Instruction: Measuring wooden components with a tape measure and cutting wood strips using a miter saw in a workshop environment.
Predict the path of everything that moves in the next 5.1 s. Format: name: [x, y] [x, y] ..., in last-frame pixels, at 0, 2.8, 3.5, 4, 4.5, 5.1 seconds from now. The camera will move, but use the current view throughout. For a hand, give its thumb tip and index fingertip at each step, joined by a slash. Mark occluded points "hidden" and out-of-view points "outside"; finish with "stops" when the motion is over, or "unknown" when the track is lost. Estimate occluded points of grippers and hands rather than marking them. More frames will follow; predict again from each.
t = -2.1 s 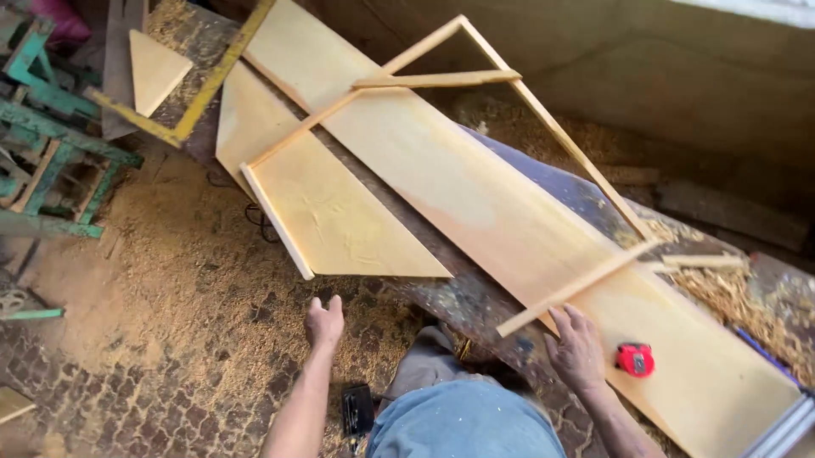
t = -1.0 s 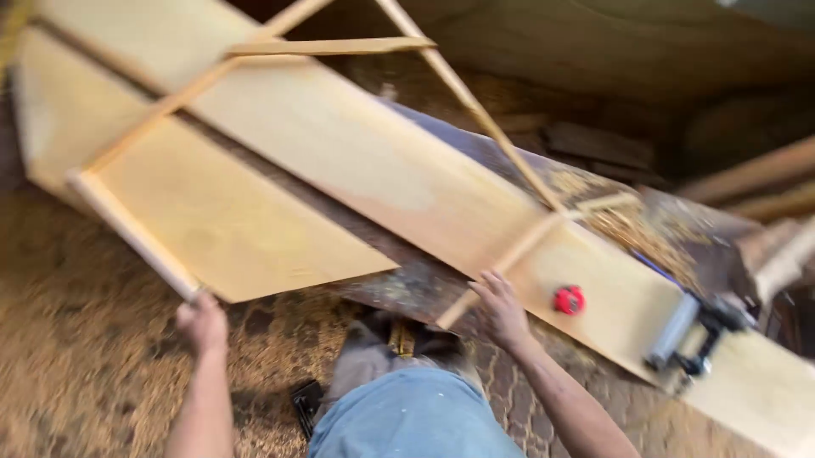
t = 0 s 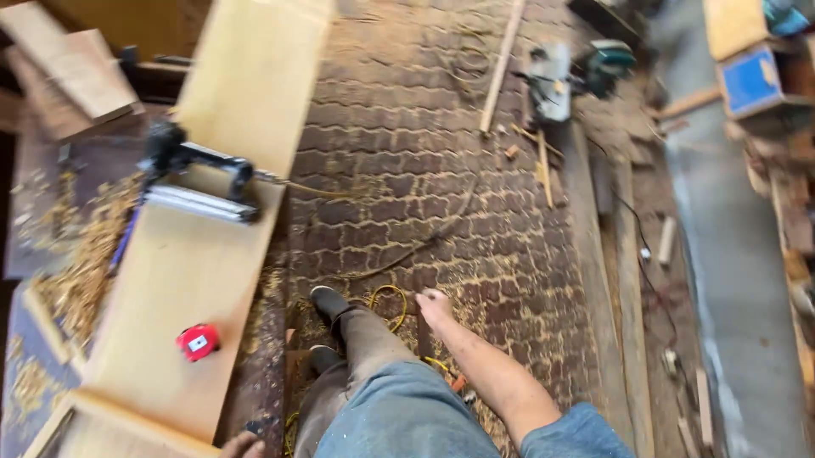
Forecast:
short flat wooden board: [66, 60] [66, 60] [53, 29] outside outside outside
right hand: [414, 300]/[417, 299] outside [436, 15]/[437, 16] outside/[426, 3] outside outside

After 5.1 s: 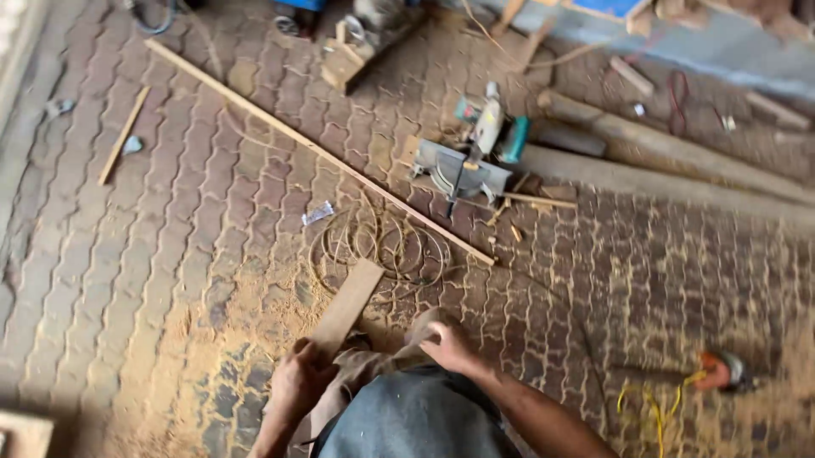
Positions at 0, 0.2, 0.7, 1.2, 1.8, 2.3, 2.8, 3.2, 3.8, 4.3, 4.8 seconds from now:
short flat wooden board: [341, 316] [338, 282] [437, 223] [442, 191] [437, 162] [425, 190] [408, 197] [396, 210] stops
teal and silver miter saw: [469, 155] [469, 155] [469, 155] [469, 155] [469, 155] [469, 155] [469, 155] [469, 155] [469, 155] [464, 169] [474, 177]
left hand: [338, 367]/[321, 357] [325, 335]/[308, 324] [407, 262]/[401, 243] [409, 217]/[406, 197] [415, 179]/[408, 165] [409, 201]/[407, 188] [396, 202]/[401, 194] [385, 207]/[389, 201] [381, 155]/[372, 155] [426, 138]/[420, 134] [424, 157]/[418, 165]
right hand: [421, 345]/[429, 324] [440, 349]/[462, 342] [457, 329]/[461, 339] [464, 311]/[461, 323] [389, 253]/[388, 261] [423, 254]/[423, 259] [455, 189]/[460, 177] [476, 193]/[492, 186] [449, 212]/[456, 223] [441, 214]/[440, 217] [466, 216]/[469, 217]

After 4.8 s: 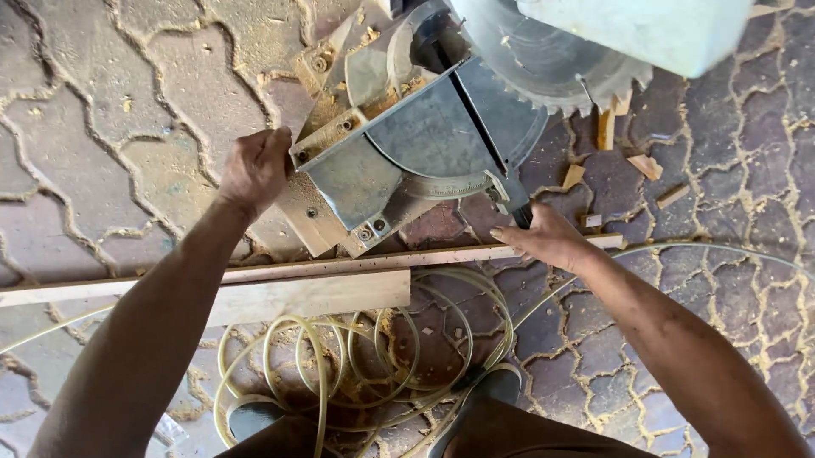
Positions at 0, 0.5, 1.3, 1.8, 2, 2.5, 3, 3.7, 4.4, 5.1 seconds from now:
teal and silver miter saw: [465, 114] [446, 81] [449, 70] [431, 82] [443, 86] [441, 88] [428, 74] [445, 97] [457, 151] [481, 162]
left hand: [278, 133]/[281, 170] [257, 156]/[257, 179] [250, 161]/[257, 176] [245, 155]/[244, 176] [246, 155]/[245, 175] [244, 158]/[242, 176] [245, 157]/[247, 174] [255, 150]/[257, 175] [314, 324]/[306, 315] [311, 253]/[322, 246]
right hand: [497, 231]/[503, 220] [454, 238]/[459, 241] [429, 253]/[429, 247] [381, 257]/[400, 273] [368, 249]/[389, 261] [365, 249]/[381, 261] [354, 246]/[368, 261] [368, 255]/[369, 257] [404, 281]/[396, 265] [437, 286]/[437, 283]

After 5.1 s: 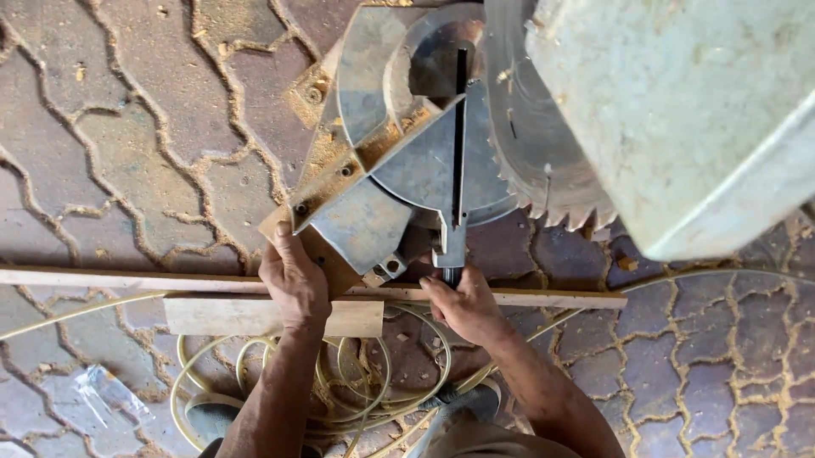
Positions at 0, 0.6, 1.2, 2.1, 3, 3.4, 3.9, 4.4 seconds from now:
teal and silver miter saw: [465, 140] [474, 146] [458, 138] [467, 157] [467, 162] [453, 159] [454, 175] [464, 173]
left hand: [279, 232]/[300, 224] [277, 231]/[299, 228] [283, 234]/[300, 228] [289, 229]/[307, 232] [289, 238]/[304, 228] [291, 239]/[309, 232] [291, 240]/[305, 224] [297, 235]/[314, 232]
right hand: [426, 283]/[428, 279] [407, 280]/[427, 300] [400, 278]/[414, 297] [411, 283]/[426, 238] [403, 280]/[415, 289] [406, 279]/[417, 294] [431, 287]/[429, 302] [436, 277]/[431, 297]

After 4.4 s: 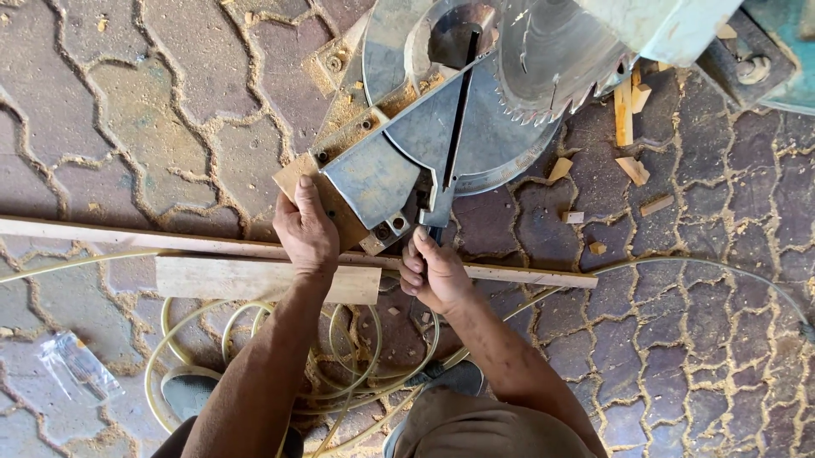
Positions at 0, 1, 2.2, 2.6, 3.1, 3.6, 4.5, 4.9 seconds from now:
short flat wooden board: [267, 280] [278, 288] [413, 272] [401, 278] [410, 299] [462, 280] [504, 301] [508, 296]
teal and silver miter saw: [469, 102] [474, 124] [502, 61] stops
coiled yellowish air hose: [325, 354] [325, 354] [325, 354] [325, 354] [325, 354] [309, 334] [325, 341] [329, 346]
left hand: [303, 180]/[314, 187] [254, 299]/[264, 288] [373, 370]/[364, 346] [339, 366]/[347, 337] [345, 326]/[366, 255] [323, 320]/[314, 290] [331, 297]/[351, 259] [341, 309]/[328, 282]
right hand: [427, 232]/[419, 257] [417, 242]/[420, 259] [399, 328]/[388, 294] [407, 300]/[393, 284] [397, 370]/[385, 350] [455, 314]/[447, 295] [520, 334]/[518, 316] [522, 325]/[515, 308]

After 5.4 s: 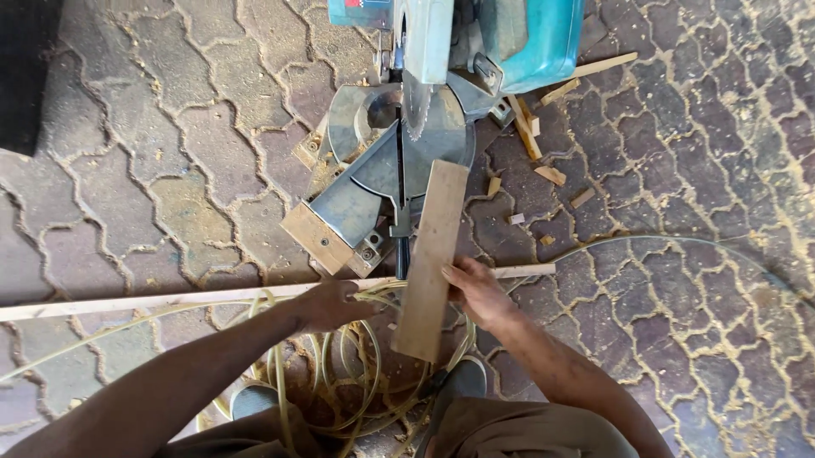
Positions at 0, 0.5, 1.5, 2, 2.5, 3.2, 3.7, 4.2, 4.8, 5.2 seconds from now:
short flat wooden board: [430, 260] [357, 200] [360, 185] [358, 187] [359, 185] [342, 207] [337, 211] [328, 217] [325, 218] [334, 209]
teal and silver miter saw: [407, 125] [407, 125] [407, 125] [406, 104] [425, 129] [416, 136] [414, 130] [406, 128] [400, 132] [411, 131]
coiled yellowish air hose: [334, 356] [352, 341] stops
left hand: [375, 310]/[361, 299] [319, 270]/[306, 262] [340, 247]/[302, 215] [343, 242]/[300, 231] [347, 242]/[304, 223] [340, 246]/[301, 224] [342, 247]/[300, 226] [341, 246]/[298, 229] [340, 247]/[294, 228] [339, 243]/[298, 220]
right hand: [446, 271]/[435, 267] [404, 274]/[398, 260] outside outside [548, 71]/[539, 49] [541, 73]/[524, 78] [546, 70]/[531, 76] [524, 112]/[549, 79] [515, 139]/[538, 104] [505, 166]/[525, 127]

